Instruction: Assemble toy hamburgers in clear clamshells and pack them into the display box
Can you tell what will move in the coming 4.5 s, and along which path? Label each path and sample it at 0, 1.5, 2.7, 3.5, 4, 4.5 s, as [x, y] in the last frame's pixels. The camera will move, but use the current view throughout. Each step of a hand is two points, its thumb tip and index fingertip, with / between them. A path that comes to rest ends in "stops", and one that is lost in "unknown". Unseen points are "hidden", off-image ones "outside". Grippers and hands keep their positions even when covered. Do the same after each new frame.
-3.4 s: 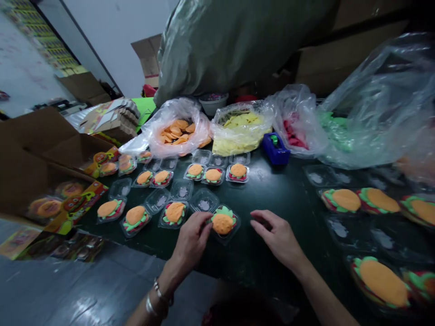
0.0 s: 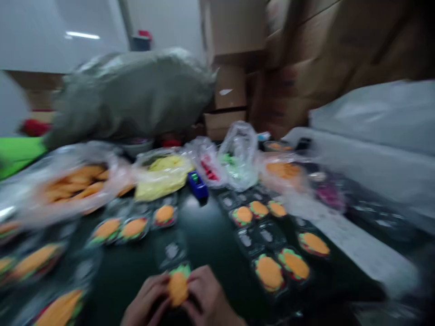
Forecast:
toy hamburger in clear clamshell: [178, 286] [176, 294] [179, 299] [182, 315] [187, 276] [202, 287]
left hand: [168, 299]/[173, 297] [172, 324]/[185, 298] [172, 277]/[169, 282] [169, 289]/[165, 297] [167, 277]/[169, 282] [182, 307]/outside
right hand: [188, 303]/[185, 297] [188, 308]/[179, 271] [190, 309]/[180, 278] [191, 282]/[205, 296] [200, 255]/[208, 269] [217, 268]/[225, 286]

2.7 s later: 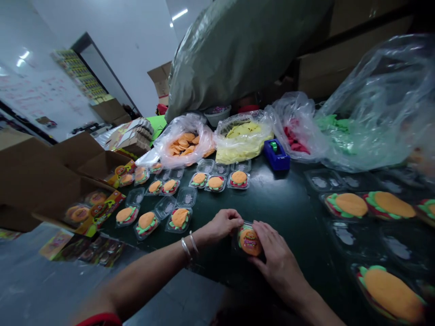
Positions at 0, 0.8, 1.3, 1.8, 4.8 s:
toy hamburger in clear clamshell: [249, 240] [253, 252] [260, 228] [275, 244] [231, 223]
left hand: [245, 222]/[241, 224] [243, 229]/[239, 233] [242, 220]/[243, 224] [255, 247]/[244, 260] [222, 224]/[226, 213]
right hand: [258, 252]/[251, 226] [263, 234]/[276, 252] [275, 217]/[282, 233] [296, 236]/[303, 257] [259, 194]/[261, 202]

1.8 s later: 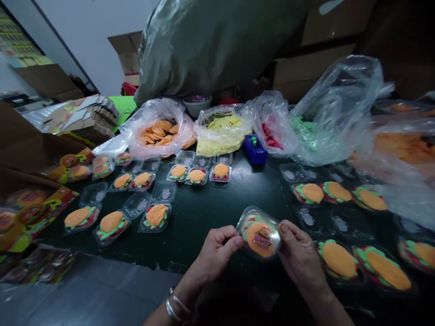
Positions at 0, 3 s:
toy hamburger in clear clamshell: [260, 235] [215, 220]
left hand: [242, 241]/[230, 256] [207, 221]/[209, 209]
right hand: [278, 227]/[282, 244] [243, 189]/[243, 197]

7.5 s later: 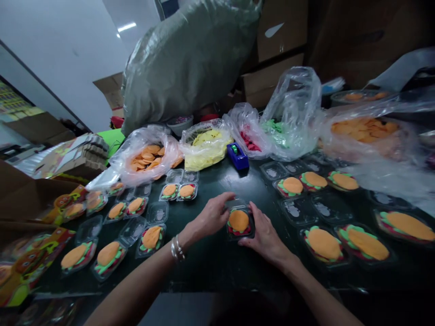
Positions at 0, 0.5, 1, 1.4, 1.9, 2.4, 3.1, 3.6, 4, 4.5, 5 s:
toy hamburger in clear clamshell: [239, 222] [236, 224] [237, 224] [240, 225] [243, 224] [240, 224] [240, 226] [237, 225] [239, 228] [240, 231] [240, 246]
left hand: [225, 208]/[236, 197] [221, 199]/[230, 192] [222, 200]/[230, 193] [223, 206]/[232, 193] [239, 234]/[248, 230] [241, 239]/[242, 210] [241, 237]/[242, 218] [231, 223]/[229, 205] [236, 212]/[234, 214] [228, 217]/[228, 219] [233, 222]/[232, 226]
right hand: [243, 238]/[249, 202] [234, 242]/[232, 210] [231, 234]/[232, 220] [251, 235]/[249, 217] [250, 238]/[247, 211] [247, 238]/[238, 210] [247, 237]/[242, 220] [244, 239]/[241, 221] [247, 239]/[242, 215] [253, 222]/[252, 218] [249, 225]/[264, 240]

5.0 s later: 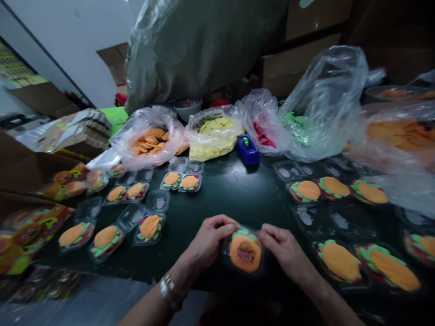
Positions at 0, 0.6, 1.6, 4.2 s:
toy hamburger in clear clamshell: [245, 252] [261, 236] [223, 230] hidden
left hand: [240, 226]/[238, 229] [238, 230]/[236, 236] [211, 216]/[206, 221] unknown
right hand: [259, 233]/[274, 250] [285, 231]/[286, 246] [235, 212]/[245, 224] [250, 156]/[250, 160]

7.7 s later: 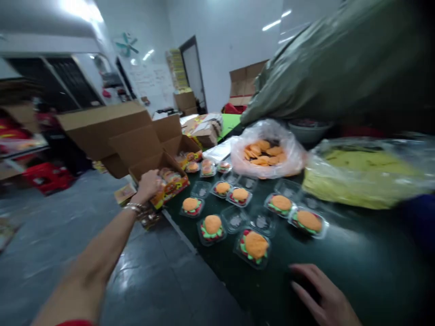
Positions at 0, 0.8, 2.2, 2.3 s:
toy hamburger in clear clamshell: [254, 245] outside outside outside

